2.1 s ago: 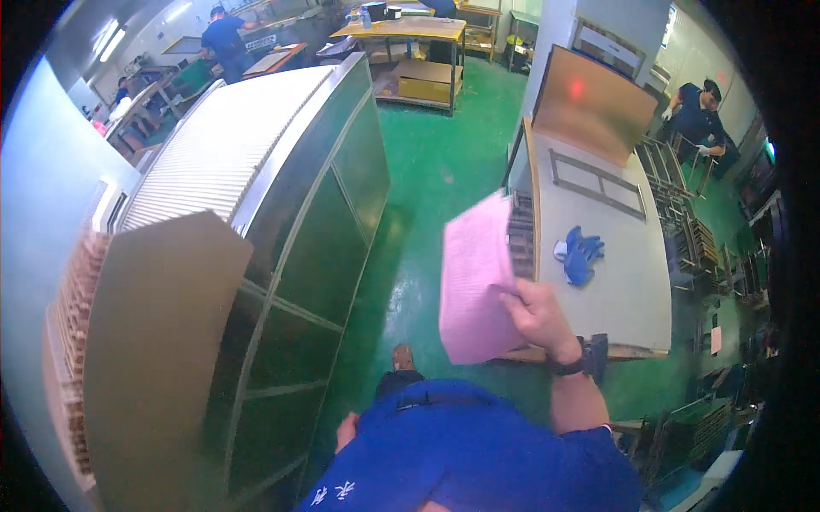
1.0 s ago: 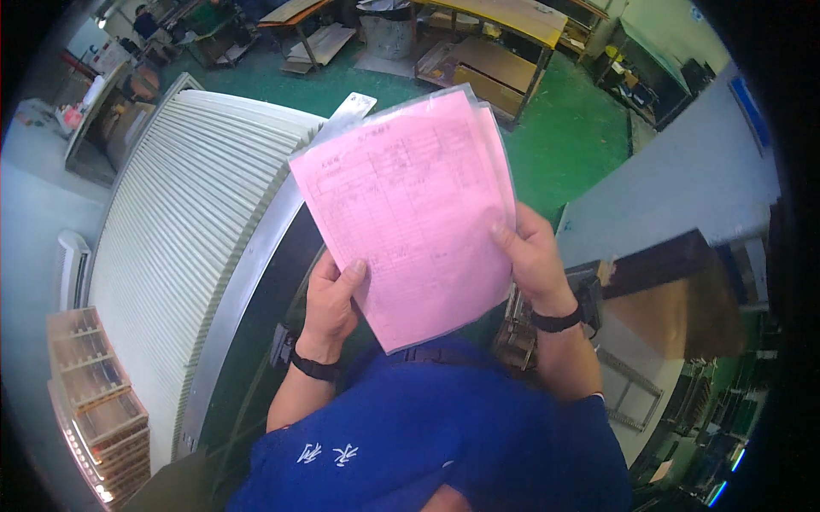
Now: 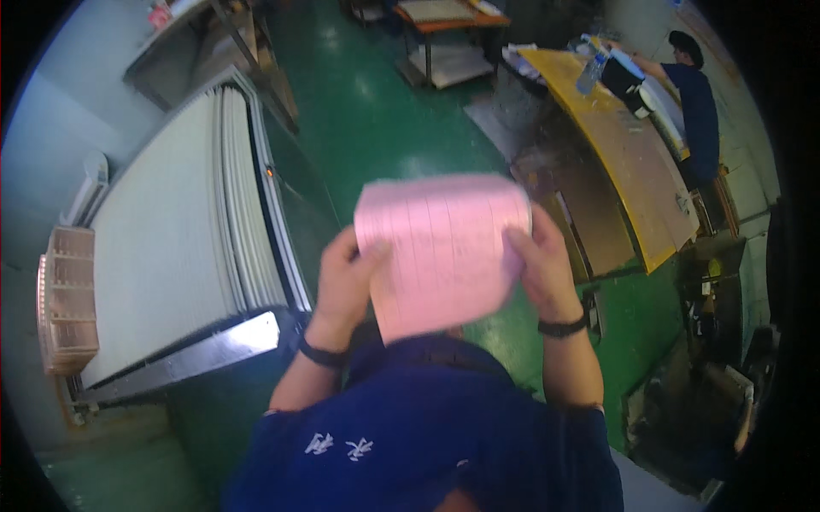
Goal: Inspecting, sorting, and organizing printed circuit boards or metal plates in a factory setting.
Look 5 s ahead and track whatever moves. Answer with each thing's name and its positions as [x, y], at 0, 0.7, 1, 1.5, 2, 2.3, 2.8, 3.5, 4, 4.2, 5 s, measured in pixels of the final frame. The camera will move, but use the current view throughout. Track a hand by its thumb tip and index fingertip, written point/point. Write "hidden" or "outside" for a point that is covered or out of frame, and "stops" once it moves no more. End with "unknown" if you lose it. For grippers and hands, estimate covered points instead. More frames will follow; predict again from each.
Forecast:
pink form in plastic sleeve: [439, 253] [400, 50] [387, 32] [359, 5] outside outside outside outside [230, 87] [228, 104] [249, 20]
pink form in plastic sleeve: [442, 253] [410, 75] [394, 53] [362, 19] [327, 9] outside outside outside outside stops
left hand: [385, 242]/[387, 229] [357, 72]/[366, 76] [350, 59]/[356, 62] [331, 32]/[334, 33] [303, 21]/[305, 21] [281, 14]/[285, 14] [275, 6]/[277, 6] [254, 23]/[255, 24] [228, 89]/[225, 91] [220, 108]/[217, 109] outside
right hand: [511, 231]/[506, 206] [446, 51]/[441, 50] [421, 32]/[416, 32] [378, 1]/[371, 5] outside outside outside outside outside stops

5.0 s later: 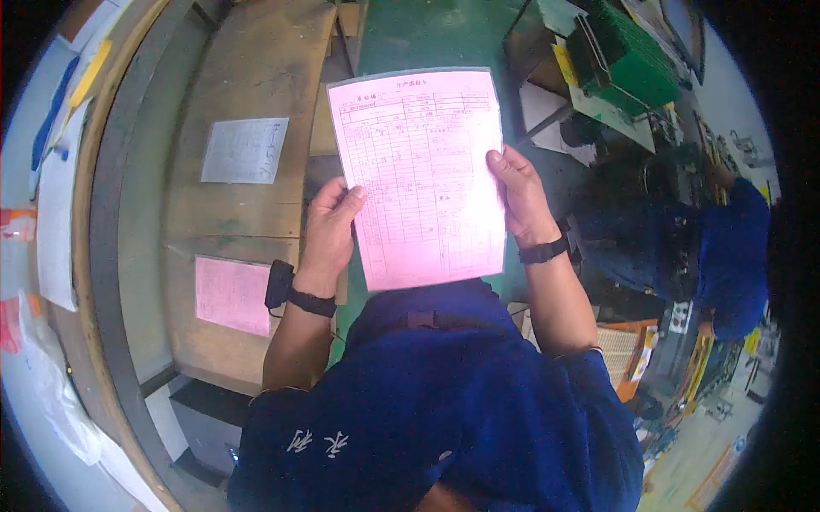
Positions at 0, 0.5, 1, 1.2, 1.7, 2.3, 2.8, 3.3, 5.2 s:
pink form in plastic sleeve: [423, 179] [413, 148] [424, 113] [422, 115] [409, 95] [448, 14] outside outside outside
left hand: [361, 188]/[368, 180] [361, 170]/[365, 164] [287, 239]/[268, 244] [300, 243]/[281, 245] [309, 251]/[292, 255] [374, 175]/[369, 178] [385, 31]/[386, 34] [384, 26]/[381, 28] outside
right hand: [493, 150]/[475, 145] [466, 139]/[455, 131] [471, 111]/[461, 104] [468, 111]/[460, 106] [459, 101]/[451, 95] [475, 23]/[470, 20] outside outside outside

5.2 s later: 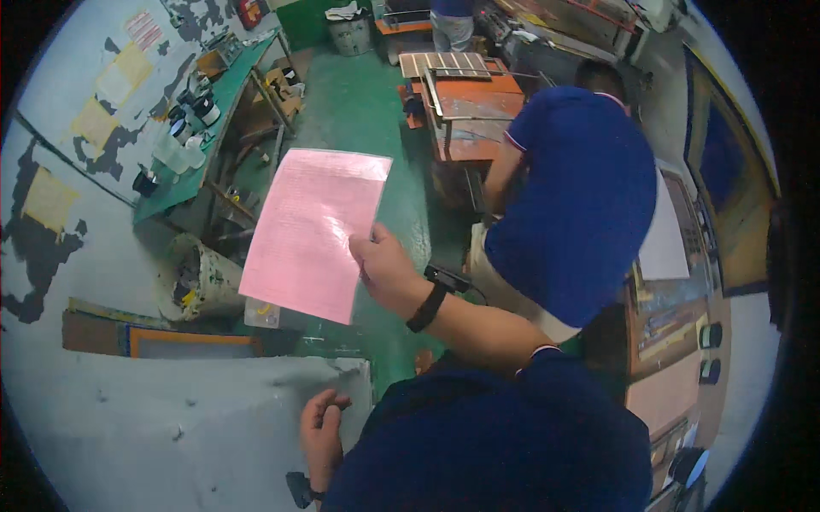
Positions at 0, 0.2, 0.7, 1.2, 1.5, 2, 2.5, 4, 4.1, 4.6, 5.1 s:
pink form in plastic sleeve: [315, 233] [298, 194] [303, 117] [323, 64] [365, 58] [350, 48] [362, 45] [394, 16] [397, 21] [443, 24] [446, 33]
left hand: [334, 409]/[332, 394] [303, 374]/[300, 364] [274, 190]/[277, 191] [298, 99]/[303, 101] [305, 70]/[310, 71] [321, 62]/[327, 65] [339, 44]/[344, 46] [381, 12]/[390, 11] [391, 12]/[403, 15] [408, 28]/[418, 34] [417, 36]/[419, 42]
right hand: [348, 240]/[347, 228] [318, 195]/[318, 187] [323, 121]/[321, 119] [341, 73]/[340, 72] [377, 64]/[377, 63] [361, 43]/[359, 43] [378, 44]/[377, 44] [420, 68]/[417, 68] [417, 51]/[409, 55] [452, 23]/[460, 24] [457, 30]/[465, 31]

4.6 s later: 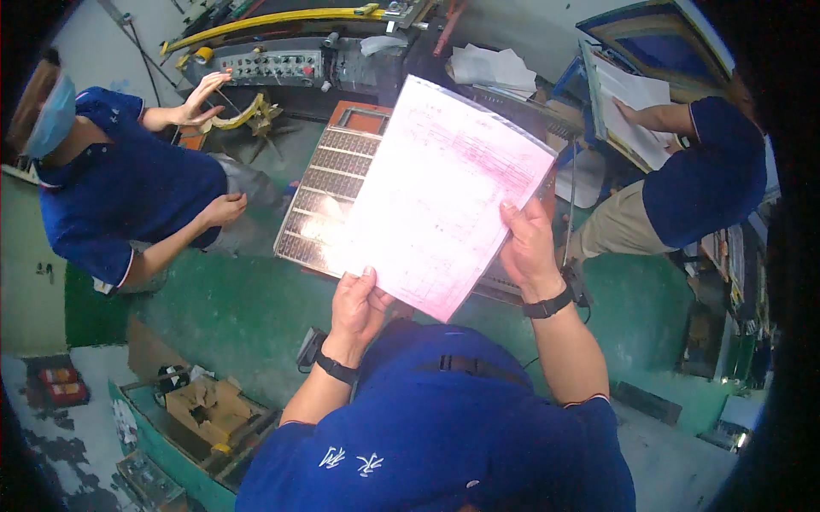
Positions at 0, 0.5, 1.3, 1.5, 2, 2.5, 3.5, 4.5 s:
pink form in plastic sleeve: [442, 198] [457, 208] [466, 210] [459, 228] [484, 244] [491, 252] [361, 137] [307, 159]
left hand: [371, 268]/[381, 250] [383, 254]/[392, 256] [390, 273]/[400, 277] [381, 265]/[392, 267] [398, 272]/[404, 279] [413, 281]/[417, 287] [386, 277]/[394, 280] [256, 250]/[277, 223]
right hand: [508, 200]/[499, 178] [518, 202]/[511, 184] [531, 207]/[521, 191] [524, 223]/[515, 208] [538, 242]/[533, 227] [542, 254]/[538, 240] [504, 243]/[496, 242] [494, 235]/[487, 236]

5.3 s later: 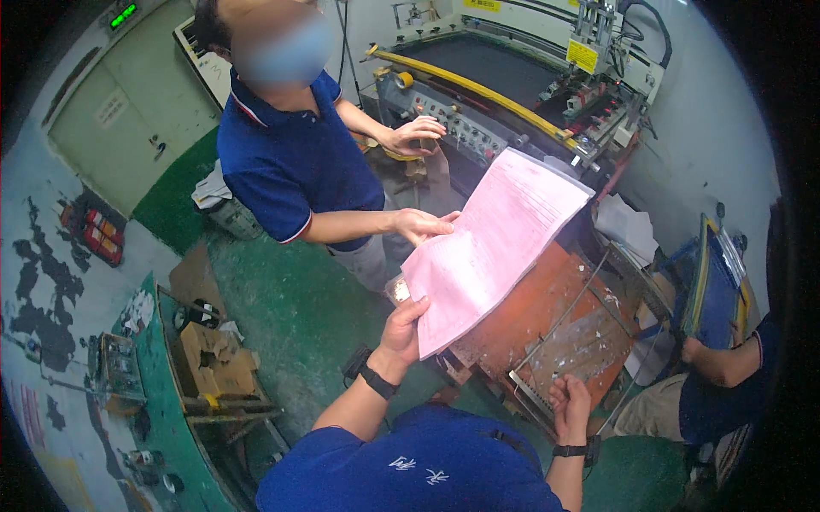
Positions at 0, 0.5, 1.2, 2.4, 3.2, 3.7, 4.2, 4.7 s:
pink form in plastic sleeve: [493, 247] [516, 291] [482, 338] [539, 319] stops
left hand: [423, 300]/[441, 285] [451, 317]/[465, 306] [471, 341]/[484, 335] [476, 385]/[482, 392] stops
right hand: [574, 379]/[568, 377] [569, 379]/[563, 378] [542, 386]/[504, 407] [611, 313]/[593, 297] [601, 322]/[592, 304] [601, 315]/[590, 298] [604, 316]/[594, 298] [607, 318]/[598, 302]

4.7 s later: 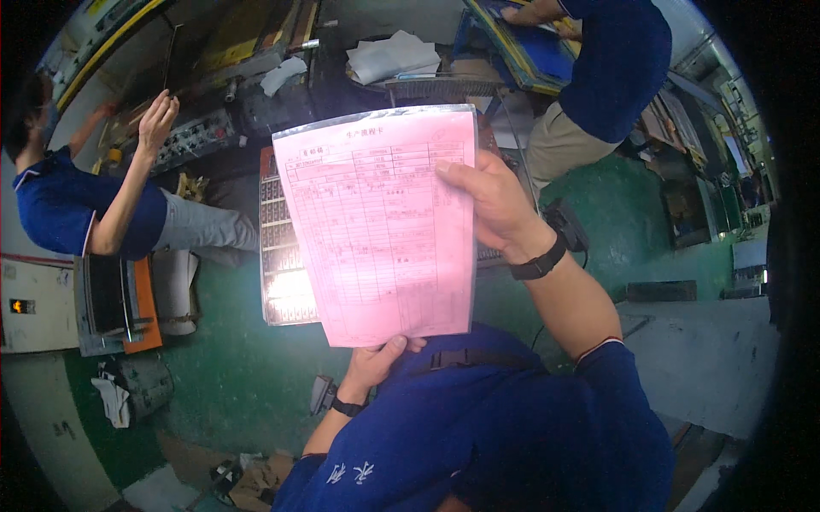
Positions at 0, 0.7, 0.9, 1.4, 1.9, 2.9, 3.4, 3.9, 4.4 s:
pink form in plastic sleeve: [383, 228] [392, 227] [394, 226] [394, 228] [396, 227] [327, 221] [378, 216] [378, 227] [374, 225]
right hand: [442, 165]/[416, 158] [456, 167]/[430, 160] [459, 165]/[433, 158] [459, 167]/[434, 159] [460, 166]/[436, 160] [493, 226]/[481, 223] [532, 254]/[522, 253] [522, 254]/[513, 254] [574, 260]/[567, 258]

